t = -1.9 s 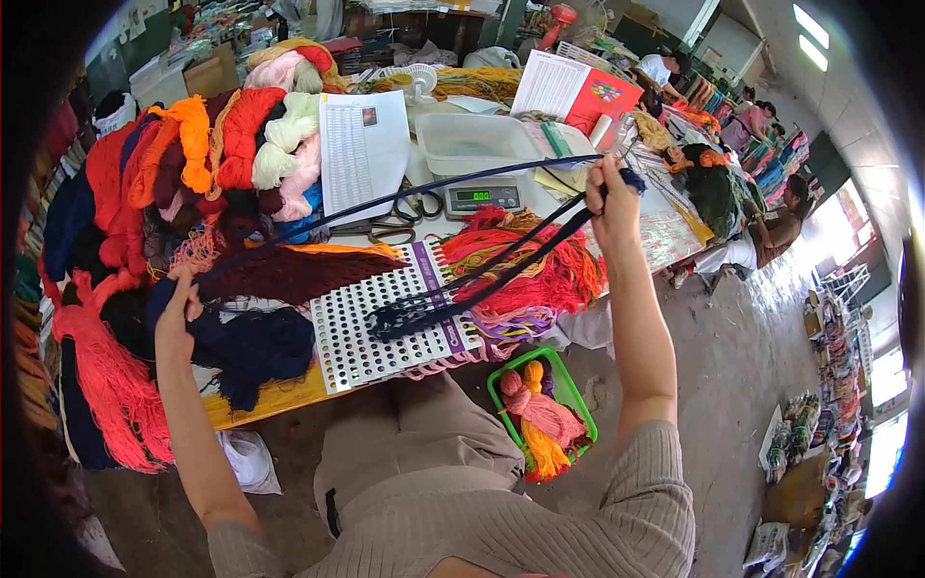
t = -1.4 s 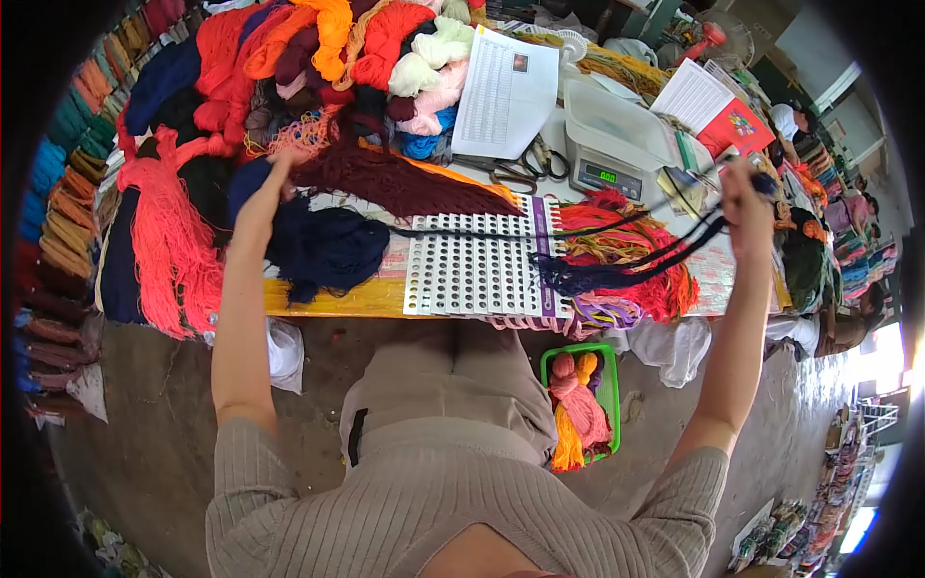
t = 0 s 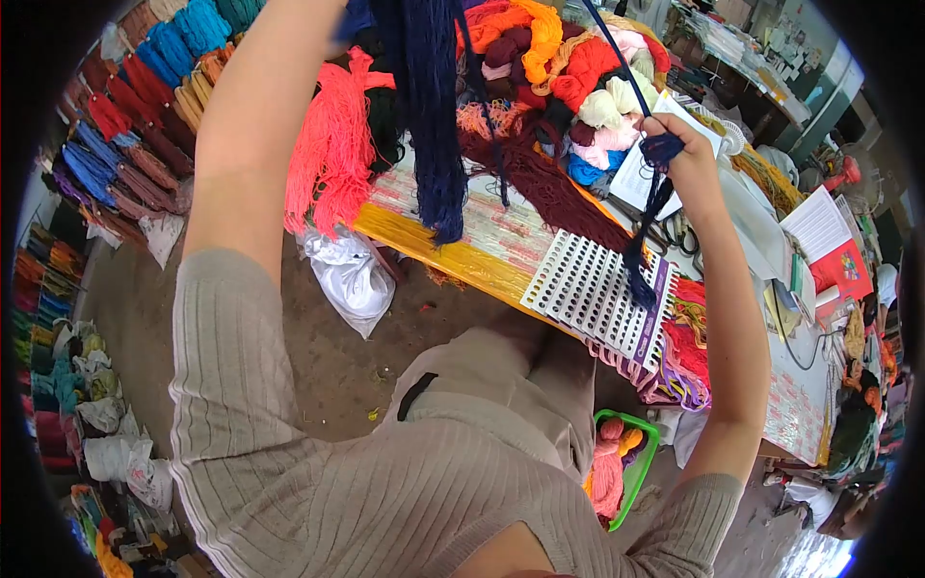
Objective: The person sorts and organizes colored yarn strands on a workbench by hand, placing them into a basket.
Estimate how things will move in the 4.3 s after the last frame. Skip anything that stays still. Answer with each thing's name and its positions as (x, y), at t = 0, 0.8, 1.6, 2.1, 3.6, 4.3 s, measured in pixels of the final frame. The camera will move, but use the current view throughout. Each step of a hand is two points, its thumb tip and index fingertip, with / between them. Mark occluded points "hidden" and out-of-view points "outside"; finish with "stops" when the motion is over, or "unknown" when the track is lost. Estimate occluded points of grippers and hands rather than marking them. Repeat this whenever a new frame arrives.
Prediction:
large navy yarn skein: hidden (434, 69) (580, 197) (573, 197) (557, 185) (558, 178)
thin bunch of navy yarn strands: hidden (652, 205) (650, 209) (647, 209) (694, 271) (625, 195)

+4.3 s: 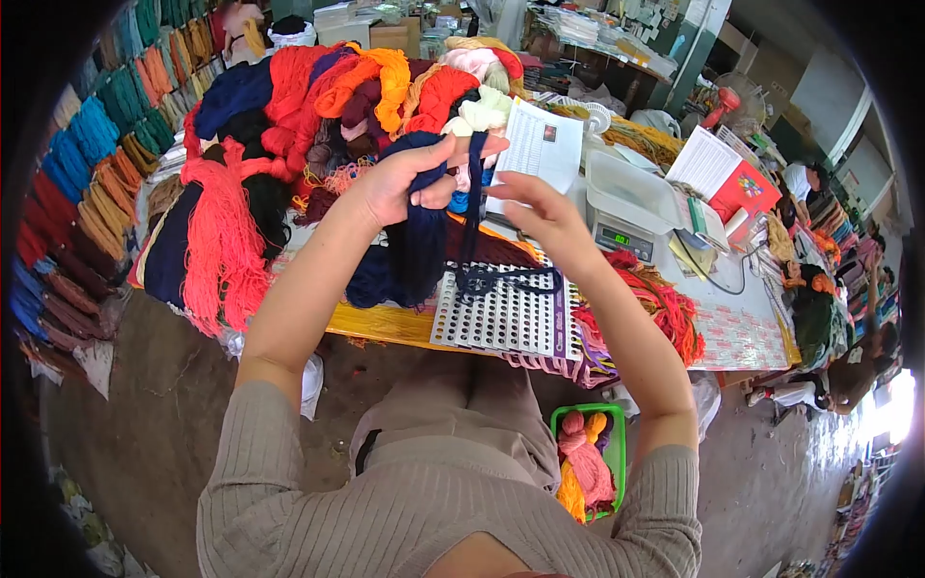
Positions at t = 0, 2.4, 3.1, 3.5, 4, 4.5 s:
large navy yarn skein: (409, 224) hidden (394, 268) stops

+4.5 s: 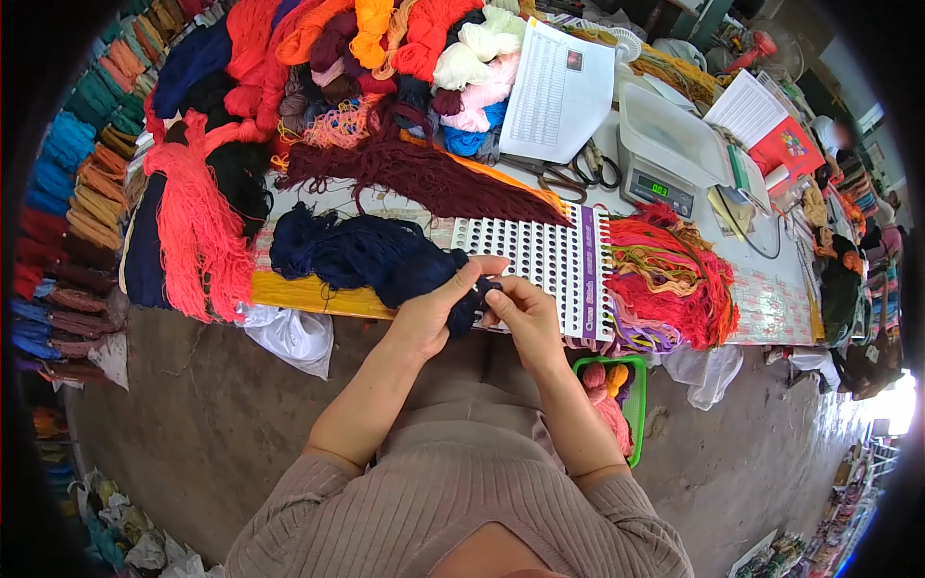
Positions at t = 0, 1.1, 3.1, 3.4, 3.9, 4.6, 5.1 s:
large navy yarn skein: (387, 260) (315, 243) (325, 220) (319, 220) (400, 209) (416, 221) (415, 205)
thin bunch of navy yarn strands: hidden (628, 274) (752, 98) (675, 134) (691, 130) (691, 130) (677, 141)
left hand: (472, 263)/(499, 268) (216, 165)/(218, 176) (352, 200)/(371, 208) (349, 203)/(370, 206) (497, 213)/(522, 216) (525, 229)/(549, 233) (525, 196)/(547, 218)
right hand: (493, 291)/(486, 291) (777, 271)/(771, 269) unknown

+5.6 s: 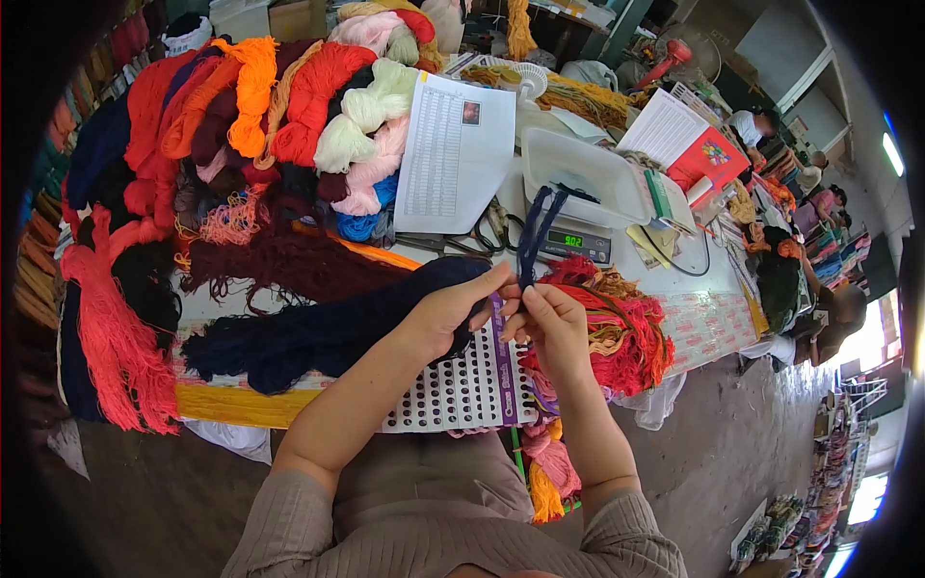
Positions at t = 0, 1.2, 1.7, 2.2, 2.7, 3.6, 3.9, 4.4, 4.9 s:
large navy yarn skein: (332, 329) (323, 334) (242, 323) (211, 331) (231, 330) (234, 334) stops
thin bunch of navy yarn strands: (538, 228) (533, 240) (663, 280) (686, 219) (681, 100) (588, 193) stops
left hand: (502, 268)/(521, 285) (470, 283)/(481, 291) (155, 246)/(158, 242) (139, 273)/(162, 233) (177, 295)/(200, 280) (228, 315)/(255, 311) (231, 320)/(260, 316) (237, 318)/(263, 314) (239, 317)/(266, 315)
right hand: (532, 292)/(513, 297) (598, 274)/(589, 278) (776, 281)/(767, 277) (834, 126)/(811, 115) unknown

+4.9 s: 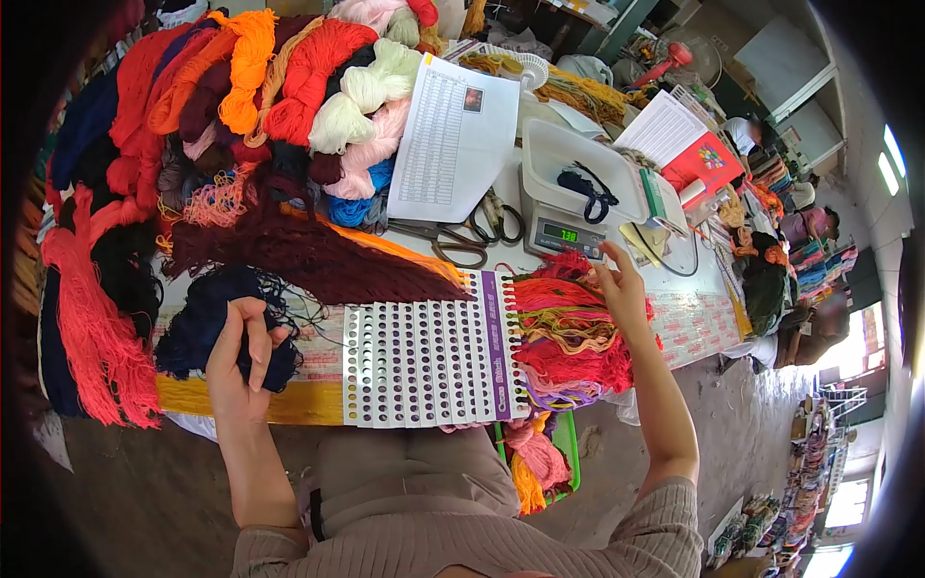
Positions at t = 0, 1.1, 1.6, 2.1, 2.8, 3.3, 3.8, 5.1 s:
large navy yarn skein: (225, 324) (242, 339) (274, 362) (288, 362) (296, 349) (215, 330) (208, 334) (286, 382)
thin bunch of navy yarn strands: (585, 189) (398, 361) hidden hidden (544, 309) (607, 324) (651, 152) (621, 203)
left hand: (226, 308)/(255, 306) (273, 333)/(326, 362) (332, 326)/(388, 377) (385, 355)/(431, 345) (171, 305)/(183, 326) (59, 278)/(59, 269) (82, 288)/(88, 287) (415, 389)/(446, 374)
right hand: (601, 266)/(605, 246) (406, 425)/(411, 441) (445, 392)/(437, 372) (435, 381)/(438, 371) (646, 291)/(632, 301) (744, 307)/(738, 311) (824, 108)/(809, 101) (413, 403)/(411, 395)

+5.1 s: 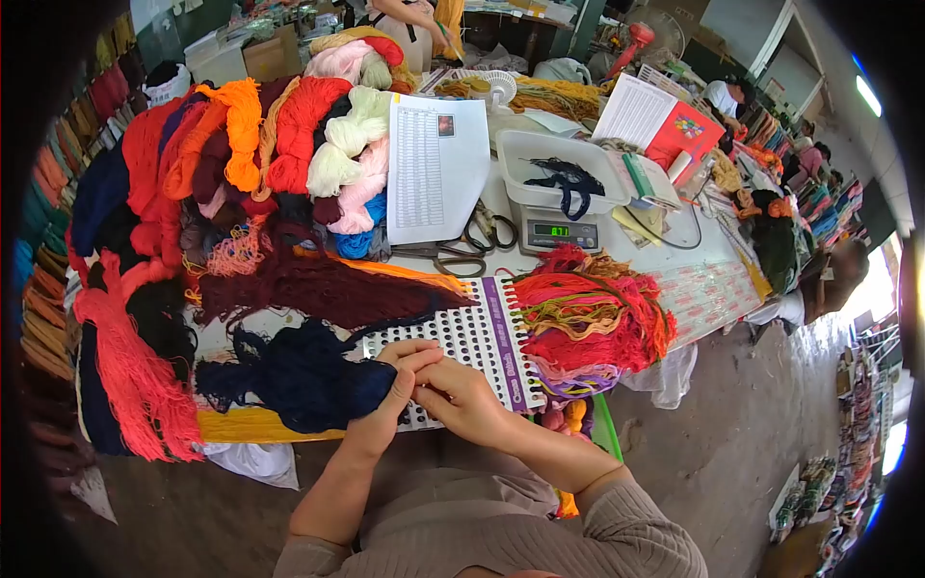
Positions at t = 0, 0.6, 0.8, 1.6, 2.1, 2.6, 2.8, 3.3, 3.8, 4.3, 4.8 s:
large navy yarn skein: (303, 376) (305, 377) (299, 374) (341, 351) (343, 353) (342, 352) (343, 354) (300, 353) (234, 354) (251, 354) (261, 352)
thin bunch of navy yarn strands: (567, 182) (567, 182) (567, 182) (530, 221) (514, 228) (512, 226) (513, 227) (607, 224) (661, 289) (632, 107) (581, 148)
left hand: (410, 370)/(440, 359) (384, 360)/(427, 358) (355, 358)/(406, 361) (495, 274)/(510, 290) (491, 275)/(493, 289) (495, 281)/(503, 290) (487, 286)/(493, 293) (236, 266)/(243, 264) (113, 304)/(116, 292) (166, 317)/(179, 306) (210, 343)/(227, 340)
right hand: (416, 389)/(414, 382) (434, 392)/(435, 391) (491, 327)/(479, 319) (525, 287)/(512, 293) (522, 297)/(504, 300) (514, 296)/(503, 302) (520, 294)/(510, 299) (729, 225)/(721, 224) (757, 193)/(746, 195) unknown

